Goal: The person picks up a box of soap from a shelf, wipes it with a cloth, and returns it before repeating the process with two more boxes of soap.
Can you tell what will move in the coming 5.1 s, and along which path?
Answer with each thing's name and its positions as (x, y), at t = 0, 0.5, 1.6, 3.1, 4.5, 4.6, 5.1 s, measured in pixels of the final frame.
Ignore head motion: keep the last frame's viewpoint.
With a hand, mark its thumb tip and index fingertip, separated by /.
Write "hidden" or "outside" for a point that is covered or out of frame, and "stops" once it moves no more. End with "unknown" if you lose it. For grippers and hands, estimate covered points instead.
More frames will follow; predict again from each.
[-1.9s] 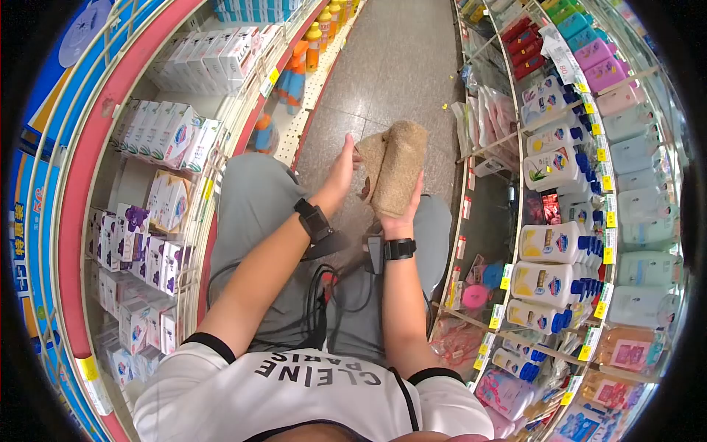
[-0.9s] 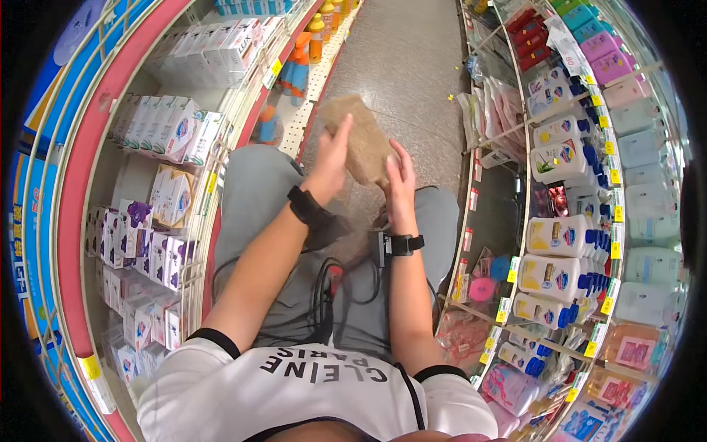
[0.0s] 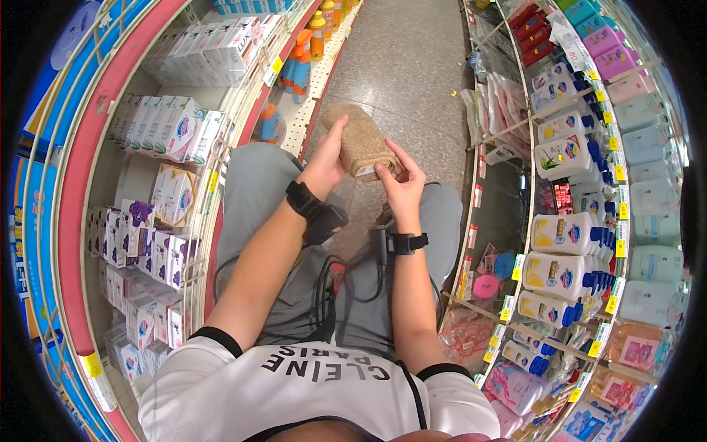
brown cloth: (360, 140) (356, 135) (375, 148) (369, 136) (337, 147) (342, 147) (333, 152)
white and gold soap box: (365, 147) (363, 143) (379, 157) (373, 149) (370, 155) (374, 155) (375, 151)
left hand: (344, 116)/(355, 120) (337, 112)/(352, 115) (372, 143)/(369, 130) (370, 125)/(365, 121) (360, 153)/(362, 126) (373, 167)/(361, 130) (373, 167)/(369, 138)
right hand: (375, 165)/(387, 140) (385, 158)/(393, 141) (376, 178)/(393, 147) (417, 158)/(403, 146) (404, 152)/(409, 143) (419, 153)/(425, 145) (367, 163)/(388, 140)

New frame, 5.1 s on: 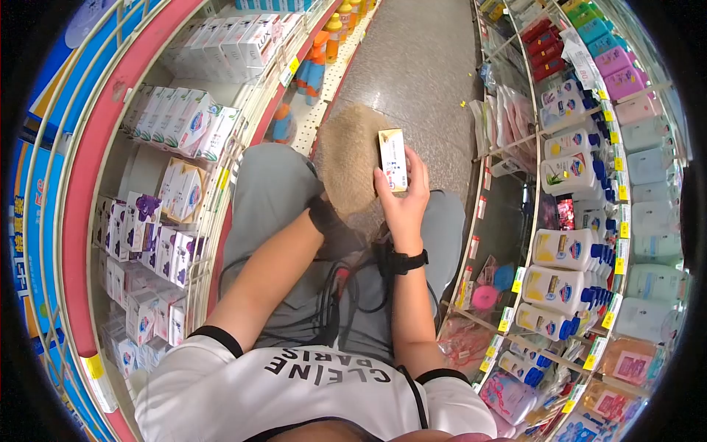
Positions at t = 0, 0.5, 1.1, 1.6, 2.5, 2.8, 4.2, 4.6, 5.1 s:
brown cloth: (349, 158) (373, 153) (380, 196) (379, 200) (397, 209) (427, 182) (392, 187) (407, 189) (411, 178)
white and gold soap box: (392, 160) (436, 164) (408, 165) (400, 159) (398, 168) (391, 157) (361, 150) (392, 154) (384, 162)
left hand: (389, 176)/(385, 146) (369, 139)/(364, 126) (410, 157)/(412, 156) (402, 153)/(402, 150) (398, 149)/(407, 156) (394, 144)/(396, 153) (344, 120)/(369, 126) (386, 138)/(396, 144) (391, 138)/(384, 139)
right hand: (383, 172)/(405, 151) (450, 174)/(439, 160) (418, 170)/(413, 161) (406, 169)/(414, 158) (418, 176)/(422, 165) (442, 174)/(455, 168) (402, 186)/(404, 170) (432, 177)/(431, 164) (409, 184)/(416, 161)

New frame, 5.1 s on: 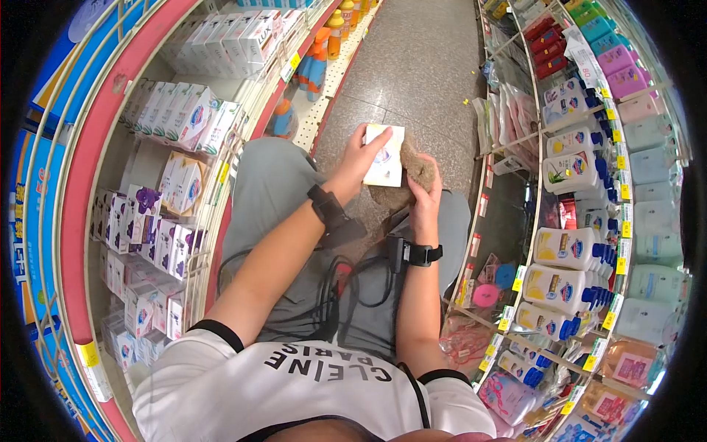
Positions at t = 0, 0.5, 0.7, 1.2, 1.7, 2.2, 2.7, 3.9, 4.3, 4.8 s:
brown cloth: (410, 172) (422, 167) (389, 176) (400, 204) stops
white and gold soap box: (383, 156) (380, 159) (368, 162) (324, 124) (175, 179) (187, 183) (187, 186) (133, 167) (134, 187) (129, 219)
left hand: (390, 132)/(384, 133) (368, 121)/(379, 140) (390, 140)/(372, 133) (322, 132)/(323, 100) (190, 190)/(167, 155) (204, 193)/(175, 166) (200, 193)/(175, 171) (134, 166)/(107, 163) (139, 198)/(109, 186) (130, 232)/(108, 216)
right hand: (408, 179)/(416, 156) (426, 177)/(437, 157) (394, 189)/(390, 158) (420, 193)/(422, 173) (420, 192)/(423, 170) (417, 192)/(421, 170) (418, 191)/(422, 170) (413, 196)/(408, 184) stops

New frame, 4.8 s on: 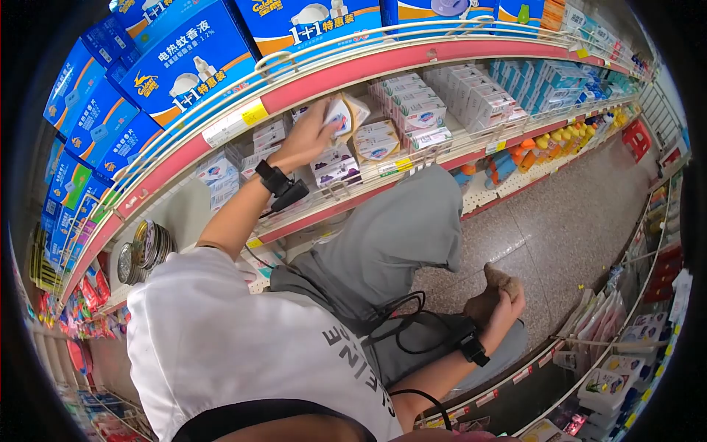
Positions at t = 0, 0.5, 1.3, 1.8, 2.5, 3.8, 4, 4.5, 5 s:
brown cloth: (492, 294) (492, 296) (489, 294) (488, 294) (488, 293) (500, 308) stops
white and gold soap box: (346, 116) (372, 99) (365, 114) stops
left hand: (338, 121)/(333, 99) (366, 104)/(371, 80) (389, 141)/(382, 140) (390, 157)/(383, 153) (391, 163)/(384, 164) (386, 191)/(393, 182) (385, 193)/(390, 186) (402, 183)/(397, 176) (417, 144)/(409, 157)
right hand: (503, 290)/(509, 278) (504, 291)/(507, 280) (496, 288)/(503, 274) (499, 288)/(502, 276) (498, 288)/(500, 275) (517, 305)/(525, 296) stops

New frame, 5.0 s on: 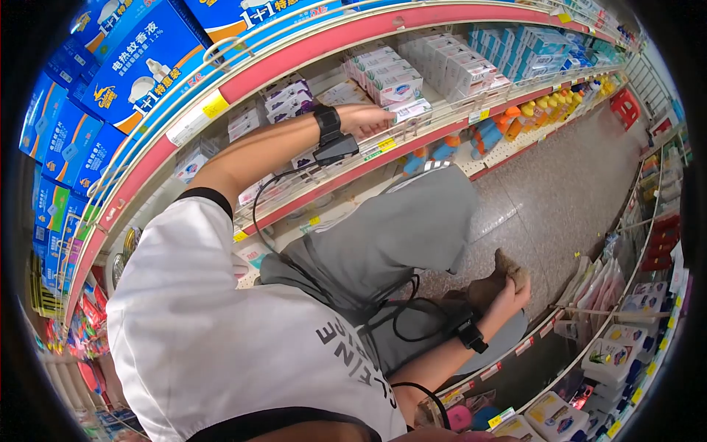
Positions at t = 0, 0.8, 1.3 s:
left hand: (395, 118)/(387, 132) (382, 157)/(375, 135) (380, 154)/(375, 136)

